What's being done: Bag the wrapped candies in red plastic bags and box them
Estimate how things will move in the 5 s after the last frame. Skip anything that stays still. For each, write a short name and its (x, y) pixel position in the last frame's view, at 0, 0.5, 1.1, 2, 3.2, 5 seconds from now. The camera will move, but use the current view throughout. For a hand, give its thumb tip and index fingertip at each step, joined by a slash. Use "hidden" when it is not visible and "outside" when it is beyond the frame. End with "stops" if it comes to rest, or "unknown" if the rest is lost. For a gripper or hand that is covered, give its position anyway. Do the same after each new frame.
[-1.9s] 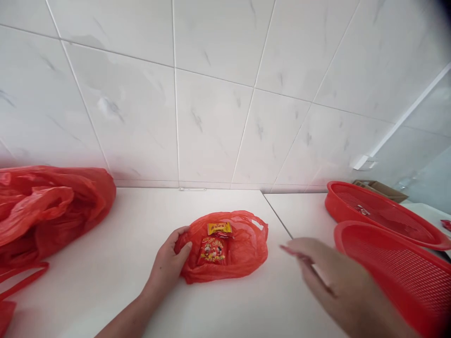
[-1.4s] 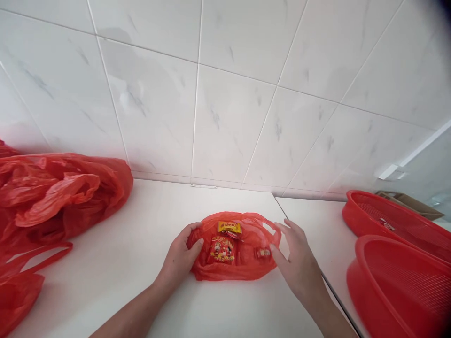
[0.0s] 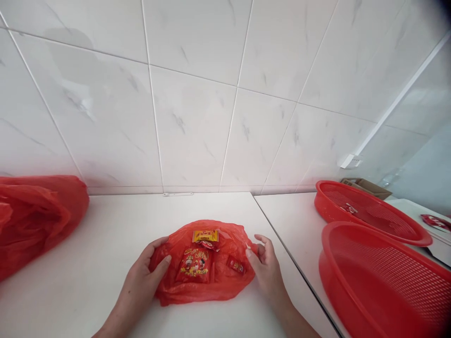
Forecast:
red plastic bag: (206, 263) (206, 263) (213, 259) (204, 241) (167, 320) hidden
left hand: (172, 251)/(169, 240) (156, 275)/(141, 255) (152, 253)/(147, 240) (147, 169)/(145, 145) (204, 241)/(203, 228) unknown
right hand: (250, 249)/(252, 239) (252, 241)/(253, 253) (257, 217)/(258, 223) (273, 188)/(271, 190) (201, 209)/(194, 233) unknown

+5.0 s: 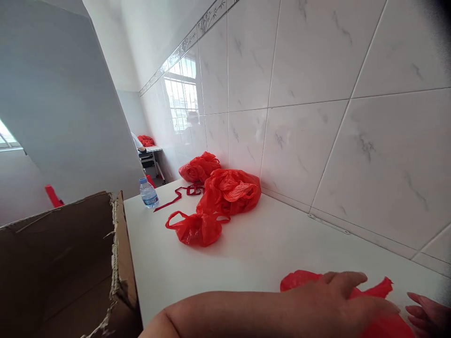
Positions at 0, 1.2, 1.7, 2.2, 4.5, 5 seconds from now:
red plastic bag: hidden (171, 229) (193, 230) stops
red plastic bag: hidden hidden (232, 186) (215, 158) hidden outside

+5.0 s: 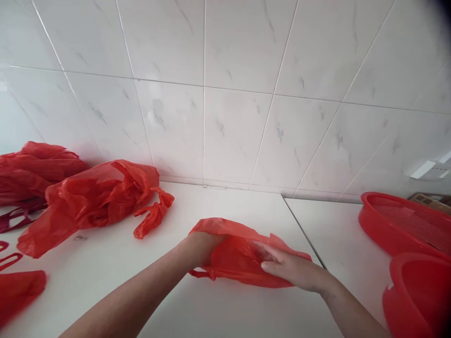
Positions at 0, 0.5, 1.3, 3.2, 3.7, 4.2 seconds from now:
red plastic bag: (243, 253) (240, 252) (243, 252) hidden hidden (249, 244)
handful of wrapped candies: hidden hidden hidden outside outside (434, 284)
right hand: (266, 263)/(258, 249) (265, 220)/(261, 232) (256, 229)/(257, 227) unknown

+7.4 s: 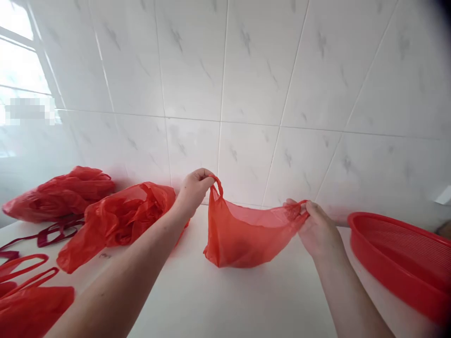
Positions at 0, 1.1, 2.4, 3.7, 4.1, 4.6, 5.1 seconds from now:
red plastic bag: (247, 235) (237, 258) (237, 267) (35, 240) (36, 268) stops
red plastic bag: (172, 235) (172, 235) (172, 235) (172, 235) (175, 234) (239, 233) (241, 226)
left hand: (213, 182)/(213, 182) (238, 213)/(241, 216) (208, 297)/(215, 302) (54, 237)/(40, 222) (176, 231)/(169, 236) (220, 245)/(225, 246) (200, 238)/(208, 238)
right hand: (306, 201)/(305, 208) (256, 200)/(241, 206) (252, 222)/(249, 221) (255, 230)/(255, 231) (245, 231)/(246, 235) (249, 222)/(250, 226) (275, 218)/(274, 219)

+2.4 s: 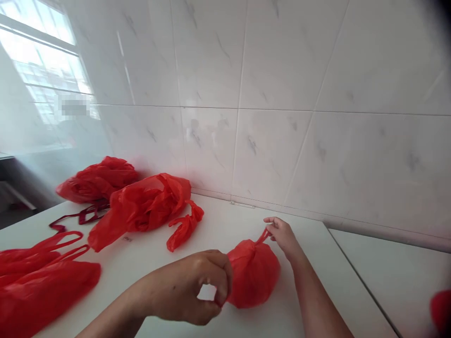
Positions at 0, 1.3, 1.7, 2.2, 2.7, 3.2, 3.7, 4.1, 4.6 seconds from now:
red plastic bag: (252, 272) (72, 221) (73, 244) stops
red plastic bag: (185, 227) (185, 227) (188, 228) (256, 234) (259, 227) (265, 235) (250, 248) (248, 233) (274, 241)
left hand: (216, 313)/(222, 322) (82, 220)/(72, 206) (190, 224)/(183, 229) (234, 245)/(239, 247) (213, 234)/(221, 236) (234, 249)/(242, 254) (251, 245)/(245, 241) (220, 227)/(220, 227) (242, 254)/(242, 238)
right hand: (271, 225)/(268, 222) (274, 232)/(275, 233) (263, 232)/(263, 236) (268, 224)/(268, 228) (301, 223)/(299, 223) (276, 232)/(272, 243) (248, 246)/(245, 238) (281, 235)/(281, 232) (296, 229)/(297, 226)

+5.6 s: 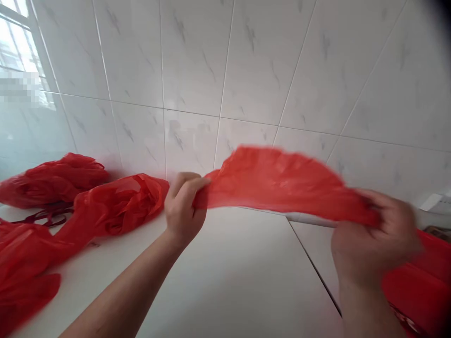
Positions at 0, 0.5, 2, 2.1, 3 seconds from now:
red plastic bag: (278, 183) (230, 227) (247, 241) (241, 247) (237, 255)
left hand: (203, 192)/(211, 188) (190, 221)/(189, 226) (226, 244)/(239, 242) (234, 262)/(247, 271) (220, 275)/(234, 275)
right hand: (318, 210)/(316, 197) (271, 234)/(269, 230) (246, 263)/(242, 279) (241, 278)/(242, 293) (253, 253)/(255, 241)

